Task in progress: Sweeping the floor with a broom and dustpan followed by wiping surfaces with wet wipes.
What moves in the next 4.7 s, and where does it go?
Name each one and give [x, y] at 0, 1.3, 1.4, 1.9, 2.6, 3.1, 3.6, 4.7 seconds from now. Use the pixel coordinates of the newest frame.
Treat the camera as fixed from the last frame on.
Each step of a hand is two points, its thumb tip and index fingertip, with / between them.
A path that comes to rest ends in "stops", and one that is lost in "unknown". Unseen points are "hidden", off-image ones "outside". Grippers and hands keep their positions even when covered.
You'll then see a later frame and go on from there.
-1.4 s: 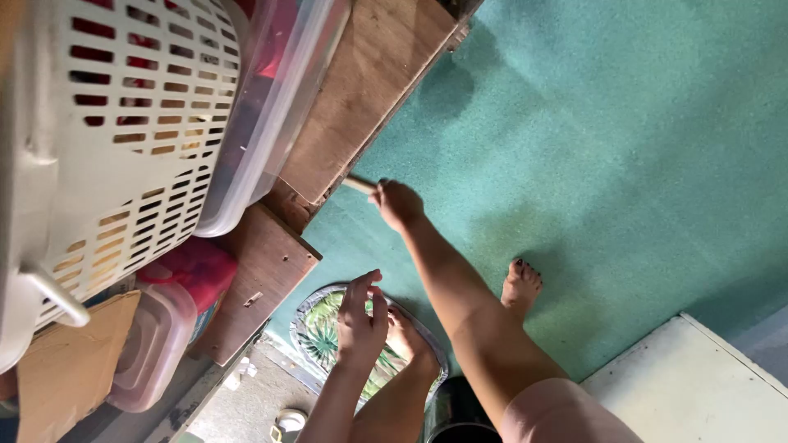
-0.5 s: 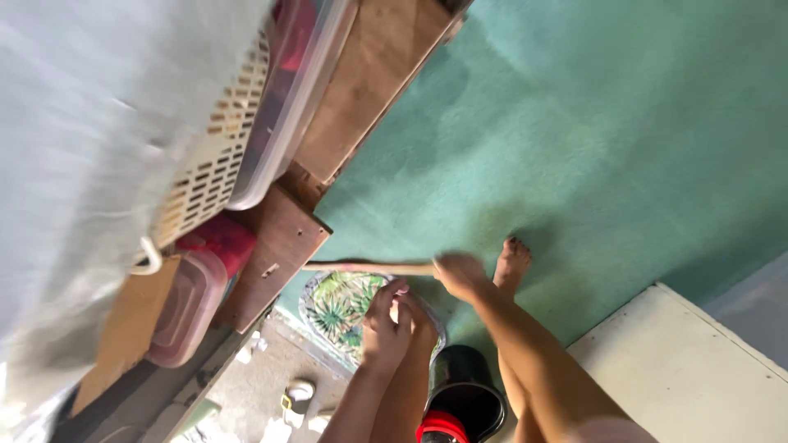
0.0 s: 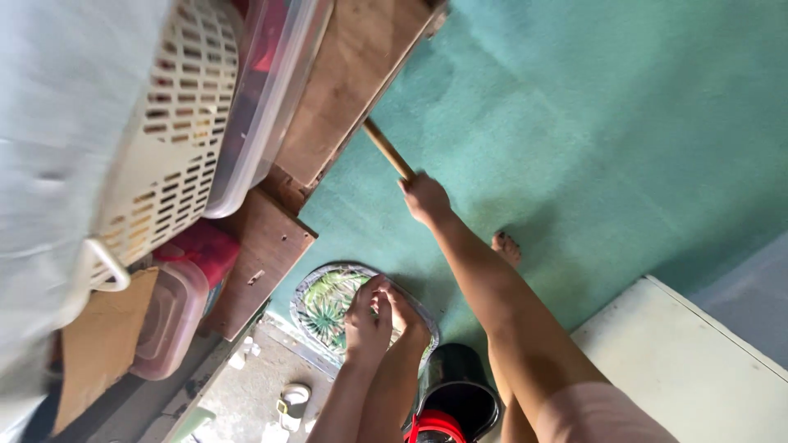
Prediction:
straw broom with wooden handle: [382, 143] [692, 203] [768, 186] outside outside outside outside outside
left hand: [379, 295]/[378, 276] outside outside outside unknown
right hand: [399, 179]/[416, 184] [763, 336]/[764, 339] outside outside outside outside outside unknown

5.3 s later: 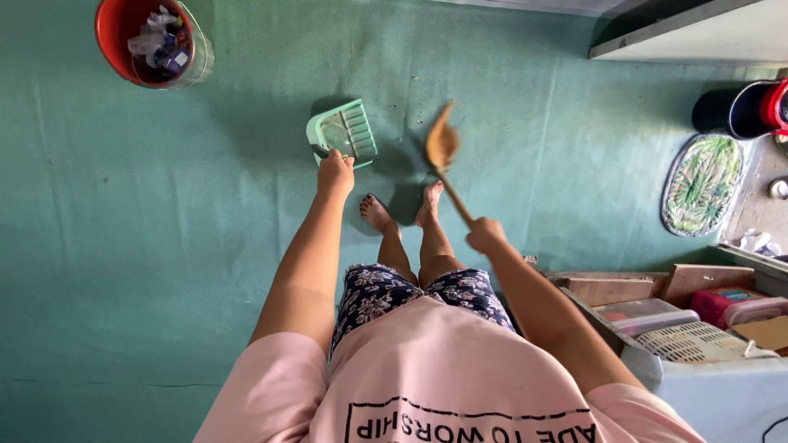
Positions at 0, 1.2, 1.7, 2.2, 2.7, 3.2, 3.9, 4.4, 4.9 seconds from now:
straw broom with wooden handle: [445, 182] [471, 131] [390, 142] [406, 257] [319, 165] [406, 204] [380, 171] [488, 179] [363, 155]
green long-handled dustpan: [342, 134] [305, 132] [287, 123] [294, 122] [289, 118] [293, 121] [283, 120] stops
left hand: [352, 156]/[339, 157] [256, 147]/[243, 149] [220, 134]/[211, 133] [233, 129]/[219, 128] [239, 135]/[225, 132] [244, 142]/[234, 136] [230, 141]/[217, 139] [258, 152]/[245, 148] [256, 138]/[244, 135]
right hand: [473, 237]/[473, 235] [470, 173]/[475, 177] [417, 216]/[415, 197] [378, 309]/[376, 320] [309, 216]/[305, 222] [378, 287]/[379, 285] [391, 260]/[401, 245] [467, 228]/[467, 233] [397, 233]/[404, 219]

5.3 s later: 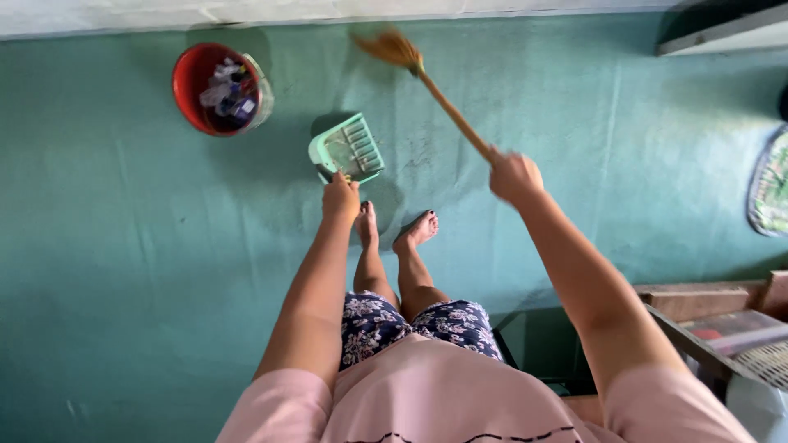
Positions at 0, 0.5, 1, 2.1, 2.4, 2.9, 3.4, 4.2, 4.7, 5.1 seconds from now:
straw broom with wooden handle: [435, 91] [424, 120] [435, 164] [410, 194] [470, 206] [381, 229] [429, 250] [438, 227] [381, 209] [337, 215]
green long-handled dustpan: [346, 149] [337, 170] [305, 179] [279, 188] [314, 187] [325, 177] [317, 184] [302, 177] [281, 171] [277, 174]
left hand: [356, 182]/[342, 178] [280, 207]/[270, 209] [264, 217]/[253, 215] [242, 222]/[235, 216] [287, 207]/[276, 204] [325, 198]/[313, 194] [295, 193]/[285, 189] [265, 192]/[257, 185] [267, 192]/[257, 185] [259, 192]/[249, 187]
right hand: [495, 168]/[492, 147] [483, 169]/[476, 161] [513, 246]/[507, 224] [469, 260]/[465, 244] [500, 308]/[511, 290] [408, 305]/[407, 301] [425, 335]/[435, 326] [442, 321]/[438, 326] [385, 272]/[387, 261] [375, 319]/[380, 305]

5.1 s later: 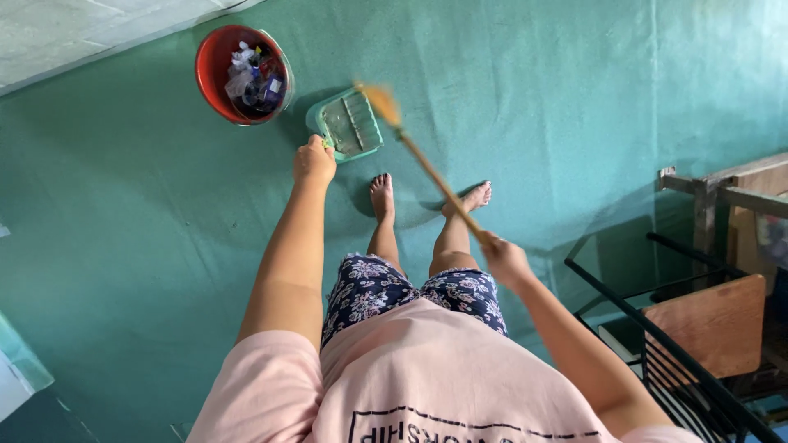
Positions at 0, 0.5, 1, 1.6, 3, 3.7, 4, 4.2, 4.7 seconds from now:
straw broom with wooden handle: [415, 151] [495, 131] [381, 174] [416, 163] [449, 161] [607, 270] [610, 184] [636, 163] [665, 200]
green long-handled dustpan: [345, 124] [320, 145] [313, 145] [315, 143] [364, 146] [578, 125] [611, 112] [618, 90] [634, 21]
left hand: [332, 148]/[320, 146] [305, 152]/[296, 152] [308, 161]/[297, 160] [318, 167]/[304, 165] [337, 154]/[326, 148] [521, 122]/[512, 108] [570, 100]/[561, 86] [588, 77]/[577, 66] [606, 20]/[594, 12]
right hand: [483, 245]/[482, 232] [508, 195]/[509, 189] [458, 241]/[456, 231] [445, 227]/[445, 226] [489, 263]/[489, 251] [586, 291]/[587, 293] [585, 236]/[579, 234] [611, 243]/[604, 234] [640, 245]/[632, 245]

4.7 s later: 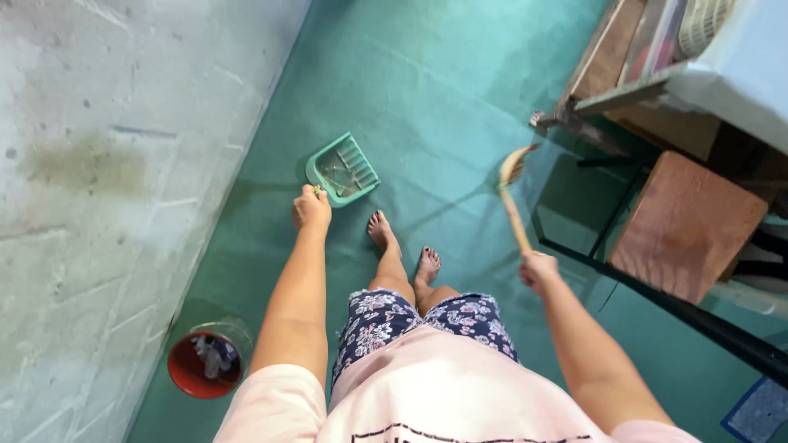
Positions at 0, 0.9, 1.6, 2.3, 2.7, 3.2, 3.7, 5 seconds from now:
straw broom with wooden handle: [508, 203] [534, 110] outside [385, 90] [353, 22] [319, 131] [360, 171] [324, 187]
green long-handled dustpan: [342, 170] [341, 141] [345, 92] [323, 158] [330, 204] [352, 281] [369, 344] [313, 404]
left hand: [324, 191]/[314, 193] [313, 163]/[303, 166] [333, 162]/[328, 171] [348, 229]/[347, 237] [365, 271]/[367, 278] [408, 342]/[412, 346] [423, 396]/[427, 395] outside
right hand: [522, 252]/[521, 253] [535, 169]/[531, 173] [561, 3]/[564, 10] [458, 89]/[468, 94] [441, 29]/[447, 38] [376, 133]/[383, 131] [461, 159]/[456, 158] [399, 187]/[408, 193]

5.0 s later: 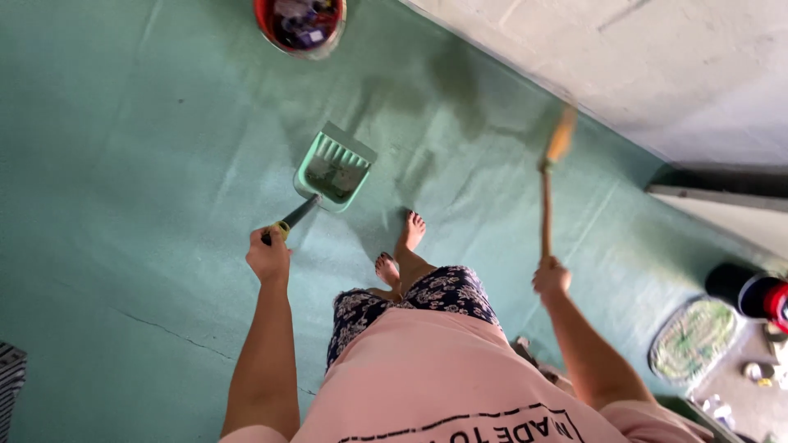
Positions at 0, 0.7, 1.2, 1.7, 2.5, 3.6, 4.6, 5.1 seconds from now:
straw broom with wooden handle: [547, 182] [357, 139] [399, 162] [305, 160] [422, 168] [258, 158] [259, 341] [241, 245]
green long-handled dustpan: [334, 169] [265, 136] [208, 127] [212, 109] [167, 92] [118, 38] [70, 62] outside
left hand: [275, 224]/[269, 227] [196, 185]/[192, 189] [146, 151]/[140, 150] [192, 111]/[186, 110] [103, 86]/[91, 83] [117, 53]/[109, 47] outside outside
right hand: [545, 256]/[540, 264] [401, 193]/[403, 186] [416, 262]/[427, 251] [331, 229]/[334, 226] [421, 224]/[417, 223] [230, 229]/[237, 230] [236, 383]/[223, 394] [232, 266]/[225, 265]

